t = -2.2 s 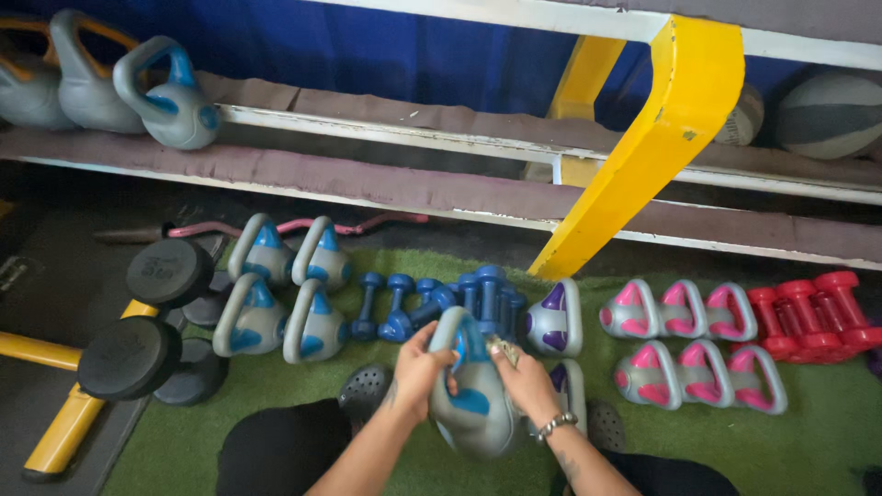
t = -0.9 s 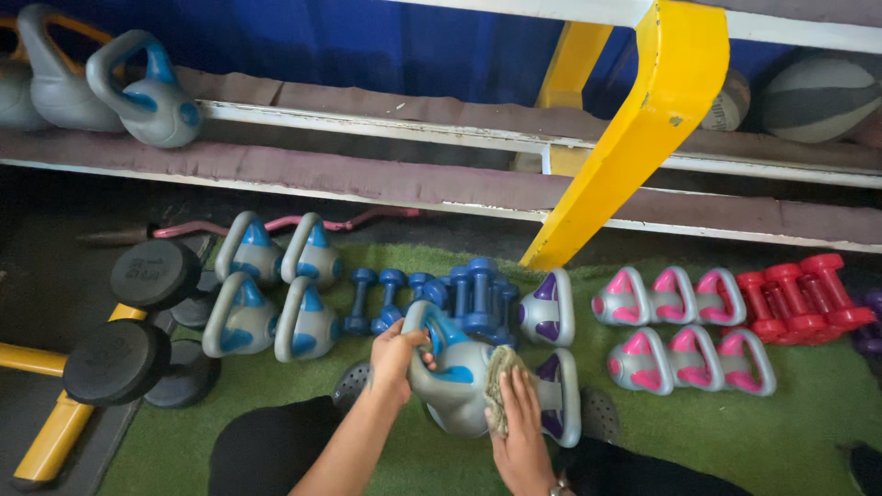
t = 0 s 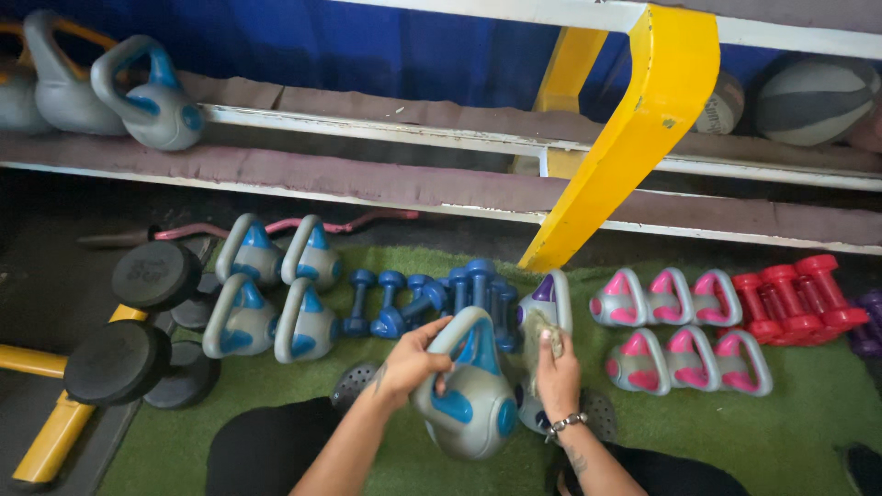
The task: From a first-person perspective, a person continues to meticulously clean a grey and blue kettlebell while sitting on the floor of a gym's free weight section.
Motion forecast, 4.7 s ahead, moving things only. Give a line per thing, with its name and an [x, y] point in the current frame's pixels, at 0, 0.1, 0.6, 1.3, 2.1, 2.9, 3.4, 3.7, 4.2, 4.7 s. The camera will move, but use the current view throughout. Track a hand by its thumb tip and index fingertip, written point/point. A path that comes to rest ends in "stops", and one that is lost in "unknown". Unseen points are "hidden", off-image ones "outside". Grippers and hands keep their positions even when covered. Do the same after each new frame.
grey and blue kettlebell: [467, 394] [468, 398] [462, 396] [463, 405] [467, 407] [477, 382] [469, 394] [454, 389] [474, 369] [476, 366]
olive cleaning cloth: [539, 344] [519, 351] [491, 347] [469, 309] [470, 314] [443, 389] [519, 372] [513, 420] [543, 387] [517, 340]
left hand: [450, 368]/[453, 318] [450, 370]/[456, 321] [460, 355]/[447, 320] [435, 324]/[459, 339] [419, 317]/[460, 332] [388, 319]/[447, 325] [463, 351]/[437, 316] [427, 343]/[415, 346] [442, 352]/[438, 324] [477, 392]/[454, 355]
right hand: [545, 336]/[545, 332] [522, 342]/[516, 342] [494, 381]/[502, 337] [473, 327]/[470, 306] [472, 341]/[467, 313] [449, 430]/[437, 394] [524, 381]/[522, 379] [509, 381]/[509, 381] [550, 355]/[537, 354] [531, 346]/[527, 339]

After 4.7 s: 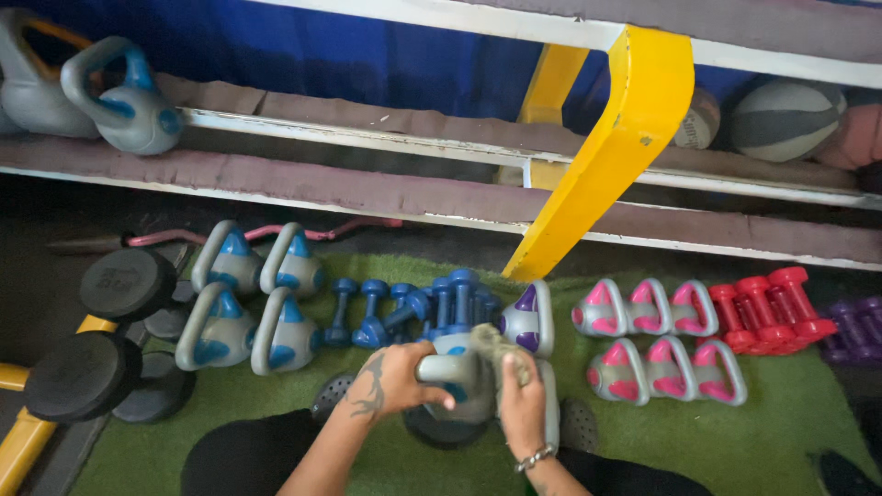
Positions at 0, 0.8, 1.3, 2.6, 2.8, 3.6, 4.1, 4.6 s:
grey and blue kettlebell: [455, 379] [451, 382] [452, 382] [460, 404] [453, 399] stops
olive cleaning cloth: [498, 351] [479, 357] [491, 375] [494, 355] [483, 351] [500, 347] [519, 410] [526, 406]
left hand: [455, 406]/[433, 367] [464, 395]/[431, 375] [447, 357]/[417, 384] [467, 437]/[437, 432] [451, 398]/[426, 407] [465, 416]/[434, 421] [410, 359]/[392, 364] [422, 376]/[408, 339]
right hand: [511, 358]/[507, 350] [475, 377]/[484, 341] [475, 399]/[490, 362] [492, 355]/[487, 350] [487, 360]/[479, 346] [499, 346]/[498, 379] [504, 365]/[511, 395] [526, 376]/[520, 404]

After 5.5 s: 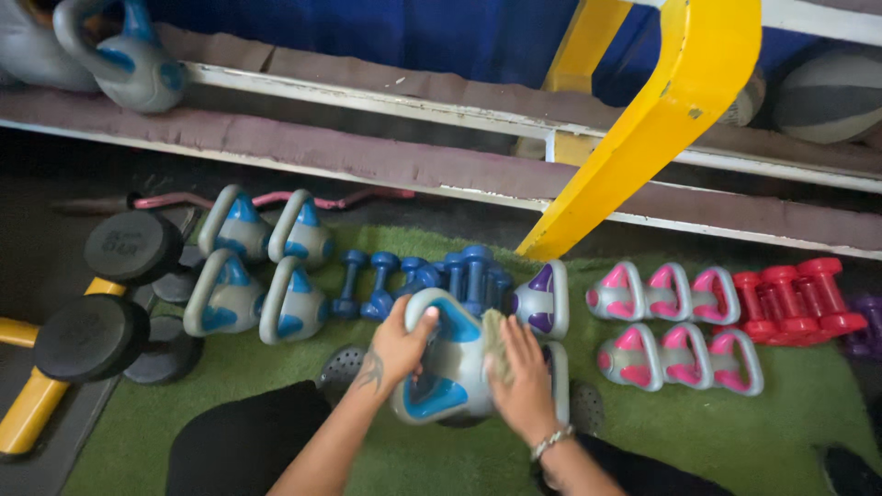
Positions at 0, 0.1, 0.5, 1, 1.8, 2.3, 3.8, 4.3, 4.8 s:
grey and blue kettlebell: [449, 361] [454, 364] [448, 358] [466, 355] [451, 364] [463, 371] [460, 371] [458, 368] [471, 360]
olive cleaning cloth: [495, 344] [501, 333] [502, 343] [497, 334] [489, 321] [449, 298] [477, 307] [487, 369] [478, 344]
left hand: [432, 308]/[418, 297] [442, 319]/[430, 302] [432, 305]/[422, 299] [444, 318]/[427, 320] [448, 316]/[436, 315] [410, 294]/[433, 308] [456, 321]/[443, 312] [456, 318]/[447, 319] [449, 312]/[443, 315]
right hand: [488, 358]/[501, 319] [494, 338]/[500, 318] [481, 363]/[490, 330] [429, 396]/[421, 372] [480, 332]/[496, 320] [429, 323]/[432, 290] [486, 344]/[485, 295] [503, 420]/[468, 379] [442, 387]/[434, 366]

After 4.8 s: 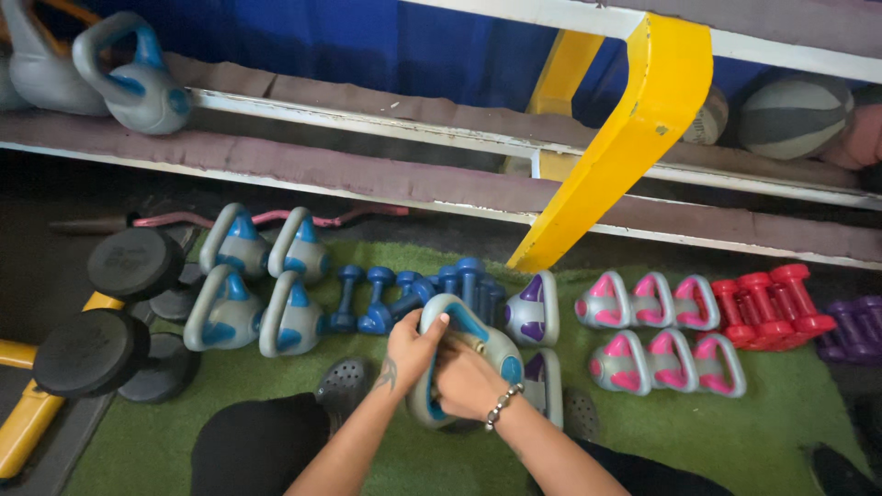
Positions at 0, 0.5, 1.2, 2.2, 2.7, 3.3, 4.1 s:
grey and blue kettlebell: [466, 361] [464, 357] [463, 365] [449, 377] [449, 369] stops
olive cleaning cloth: [473, 346] [469, 386] [537, 351] [500, 362] [503, 391] [507, 400] [509, 369]
left hand: [444, 314]/[439, 320] [452, 316]/[444, 329] [452, 323]/[431, 308] [419, 340]/[411, 328] [401, 337]/[394, 323] [404, 335]/[392, 312] [410, 333]/[395, 329]
right hand: [439, 387]/[431, 369] [485, 417]/[451, 393] [534, 369]/[556, 329] [491, 325]/[488, 332] [517, 358]/[493, 365] [522, 369]/[510, 393] [524, 339]/[511, 334]

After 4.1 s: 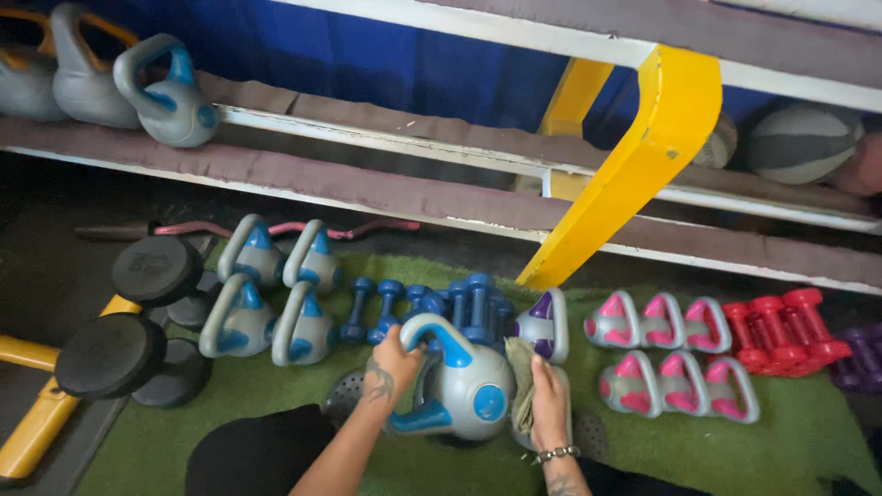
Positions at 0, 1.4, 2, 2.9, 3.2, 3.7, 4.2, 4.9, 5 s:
grey and blue kettlebell: [460, 383] [482, 407] [476, 418] [489, 379] [490, 376] [494, 371] [488, 405] [492, 416] [492, 416]
olive cleaning cloth: [521, 386] [516, 372] [530, 434] [534, 368] [525, 360] [470, 399] [476, 341] [488, 347] [493, 344]
left hand: [423, 346]/[408, 342] [478, 387]/[468, 381] [465, 385]/[460, 361] [456, 384]/[484, 374] [504, 432]/[501, 357] [452, 330]/[426, 308] [491, 368]/[484, 339] [495, 399]/[496, 363] [493, 400]/[497, 365]
right hand: [536, 356]/[523, 351] [517, 358]/[513, 356] [525, 388]/[514, 407] [549, 354]/[538, 362] [526, 368]/[525, 351] [485, 409]/[479, 380] [480, 349]/[490, 311] [472, 362]/[471, 346] [483, 351]/[479, 336]

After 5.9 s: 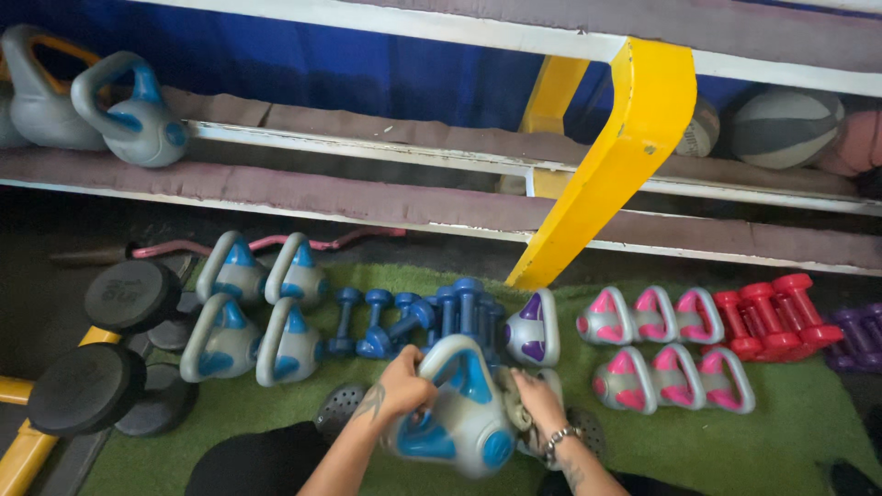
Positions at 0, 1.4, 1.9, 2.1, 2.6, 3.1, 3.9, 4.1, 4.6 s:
grey and blue kettlebell: [462, 413] [464, 382] [472, 385] [467, 390] [460, 401] stops
olive cleaning cloth: [515, 404] [513, 368] [524, 385] [517, 394] [488, 369] [509, 377] [489, 362] stops
left hand: [424, 400]/[424, 373] [417, 394]/[432, 375] [452, 400]/[437, 333] [427, 353]/[417, 343] [428, 391]/[425, 347] [437, 390]/[449, 359] [433, 377]/[429, 344] [434, 378]/[428, 345] [444, 373]/[442, 342]
right hand: [514, 369]/[520, 402] [512, 356]/[518, 340] [525, 380]/[531, 377] [518, 390]/[527, 389] [483, 380]/[484, 350] [499, 357]/[501, 354] [487, 384]/[489, 348] [485, 404]/[477, 362] [485, 373]/[484, 346]

